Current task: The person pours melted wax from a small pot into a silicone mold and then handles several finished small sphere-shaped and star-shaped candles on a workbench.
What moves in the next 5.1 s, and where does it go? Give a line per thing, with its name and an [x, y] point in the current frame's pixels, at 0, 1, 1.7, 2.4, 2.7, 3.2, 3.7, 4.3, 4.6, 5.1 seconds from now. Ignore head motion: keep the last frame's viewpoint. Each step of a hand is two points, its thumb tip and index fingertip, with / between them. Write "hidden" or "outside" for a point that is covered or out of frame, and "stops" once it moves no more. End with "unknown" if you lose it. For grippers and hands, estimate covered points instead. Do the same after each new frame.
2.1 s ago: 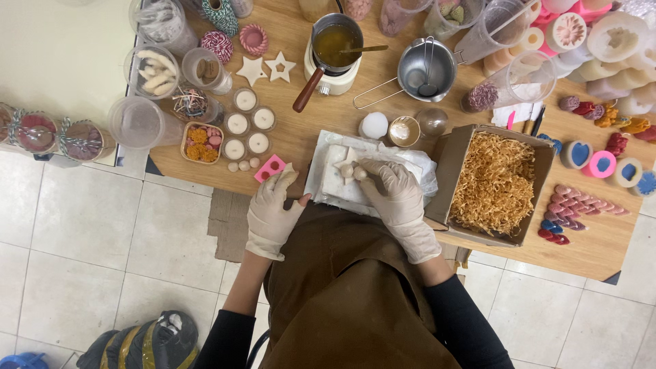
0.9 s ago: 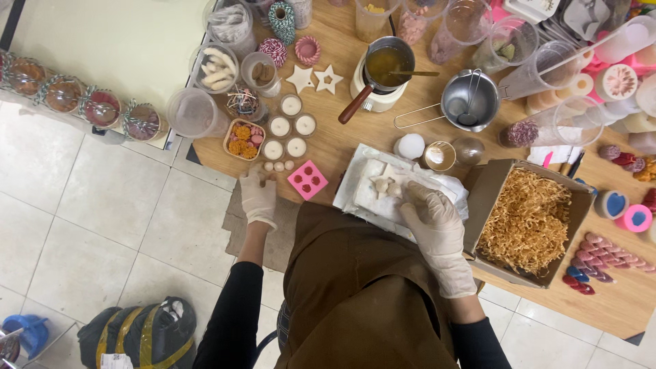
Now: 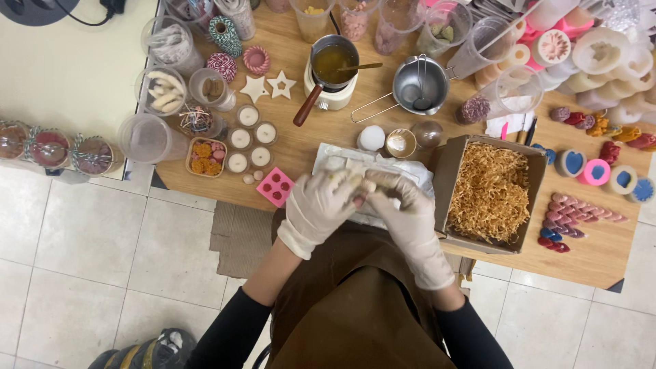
left hand: [362, 195]/[356, 169] [343, 188]/[336, 170] [343, 186]/[339, 170] [346, 189]/[339, 168] [346, 188]/[341, 169] [345, 187]/[341, 171] [345, 189]/[341, 172] [347, 199]/[340, 171] [352, 199]/[337, 167] [345, 189]/[336, 164]
right hand: [369, 193]/[370, 175] [369, 188]/[364, 157] [358, 188]/[358, 166] [357, 193]/[360, 162] [356, 191]/[356, 163] [356, 191]/[355, 162] [355, 192]/[355, 165] [356, 193]/[357, 166] [359, 194]/[360, 162] [362, 194]/[361, 162]

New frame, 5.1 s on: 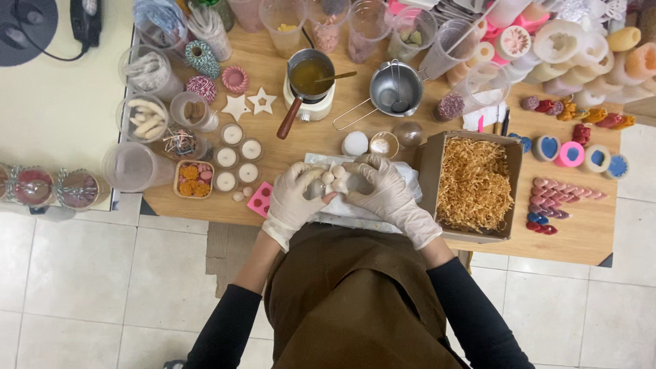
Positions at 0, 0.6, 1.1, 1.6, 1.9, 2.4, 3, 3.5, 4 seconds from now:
white star-shaped candle: [335, 180] [388, 149] [414, 156] [356, 179] [346, 186] stops
small cream sphere candle: [339, 172] [390, 129] [418, 134] [357, 170] [349, 176] stops
small cream sphere candle: [338, 184] [380, 150] [407, 156] [357, 184] [350, 190] stops
small cream sphere candle: [328, 177] [373, 133] [401, 141] [345, 179] [340, 185] [336, 183] stops
left hand: [334, 195]/[322, 171] [362, 166]/[362, 122] [391, 179]/[394, 126] [352, 194]/[338, 170] [346, 196]/[333, 178] [344, 198]/[329, 176] [342, 204]/[329, 175] [340, 196]/[330, 177] [335, 191]/[325, 176]
right hand: [350, 198]/[346, 167] [388, 194]/[410, 117] [397, 194]/[442, 115] [370, 214]/[388, 157] [359, 212]/[365, 169] [352, 205]/[358, 170] [348, 196]/[354, 165] [348, 200]/[363, 174] [349, 194]/[355, 181]

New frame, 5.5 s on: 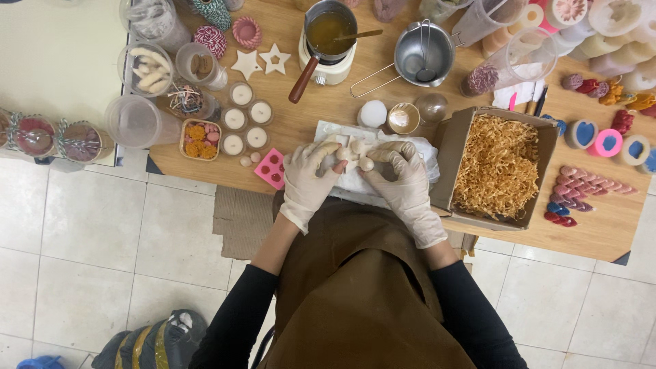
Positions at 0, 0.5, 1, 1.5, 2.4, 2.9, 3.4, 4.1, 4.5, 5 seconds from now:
left hand: [345, 164]/[335, 145] [344, 166]/[334, 145] [341, 167]/[329, 144] [305, 174]/[293, 157] [327, 172]/[321, 149] [335, 170]/[330, 151] [337, 170]/[333, 151] [320, 176]/[313, 155] [236, 177]/[225, 166] [239, 169]/[230, 165]
right hand: [361, 169]/[370, 158] [361, 170]/[371, 158] [383, 166]/[381, 146] [351, 152]/[346, 140] [368, 156]/[362, 137] [369, 158]/[362, 146] [368, 159]/[361, 149] [366, 161]/[357, 149] [376, 153]/[362, 137] [389, 150]/[378, 133]

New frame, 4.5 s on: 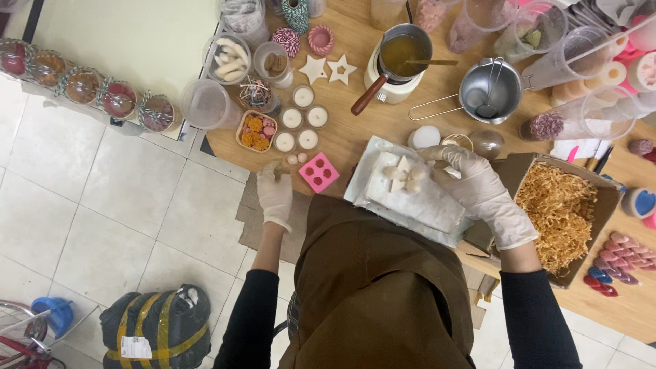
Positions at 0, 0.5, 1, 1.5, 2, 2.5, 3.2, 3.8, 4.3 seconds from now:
small cream sphere candle: [390, 172] [390, 172] hidden hidden hidden [402, 169] [399, 168] stops
small cream sphere candle: [292, 159] [286, 159] [395, 147] [417, 158] [416, 159] [416, 161] [410, 162] stops
left hand: [287, 172]/[278, 160] [289, 165]/[281, 160] [393, 155]/[389, 134] [419, 162]/[420, 150] [417, 165]/[421, 151] [402, 184]/[412, 146] [400, 176]/[407, 156] [399, 178]/[405, 157] [393, 178]/[396, 157]
right hand: [434, 174]/[422, 156] [448, 174]/[440, 155] [466, 179]/[460, 163] [466, 171]/[459, 158] [459, 173]/[451, 161] [446, 175]/[436, 160] [430, 173]/[420, 157] stops

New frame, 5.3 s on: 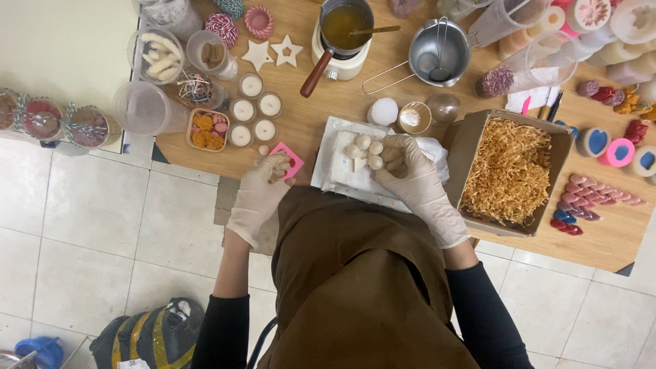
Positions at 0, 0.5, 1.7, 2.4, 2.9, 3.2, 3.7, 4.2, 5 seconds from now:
small cream sphere candle: [263, 150] [263, 150] [257, 149] [354, 164] [359, 161] [361, 161] stops
left hand: [285, 180]/[287, 158] [261, 184]/[258, 167] [257, 145]/[249, 156] [359, 174]/[352, 160] [360, 175]/[349, 156] [361, 174]/[348, 150] [362, 171]/[353, 140] stops
right hand: [373, 169]/[384, 145] [367, 166]/[380, 144] [373, 173]/[387, 138] [379, 177]/[392, 140] [382, 175]/[396, 135] [382, 171]/[394, 134] stops

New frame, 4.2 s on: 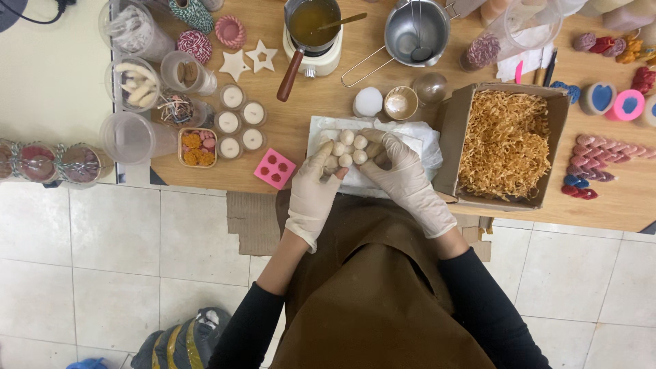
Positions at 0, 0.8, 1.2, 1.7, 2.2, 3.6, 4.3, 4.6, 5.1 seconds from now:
left hand: [345, 168]/[331, 142] [348, 170]/[331, 141] [347, 176]/[323, 142] [341, 173]/[323, 147] [338, 168]/[332, 136] [342, 179]/[316, 153] [293, 141]/[273, 122] [237, 78]/[229, 62] [255, 72]/[247, 62]
right hand: [356, 162]/[363, 134] [358, 162]/[368, 132] [364, 171]/[369, 126] [362, 173]/[362, 136] [382, 183]/[382, 143] [349, 174]/[353, 135] [366, 174]/[373, 126] [384, 167]/[389, 120] [391, 158]/[401, 117]

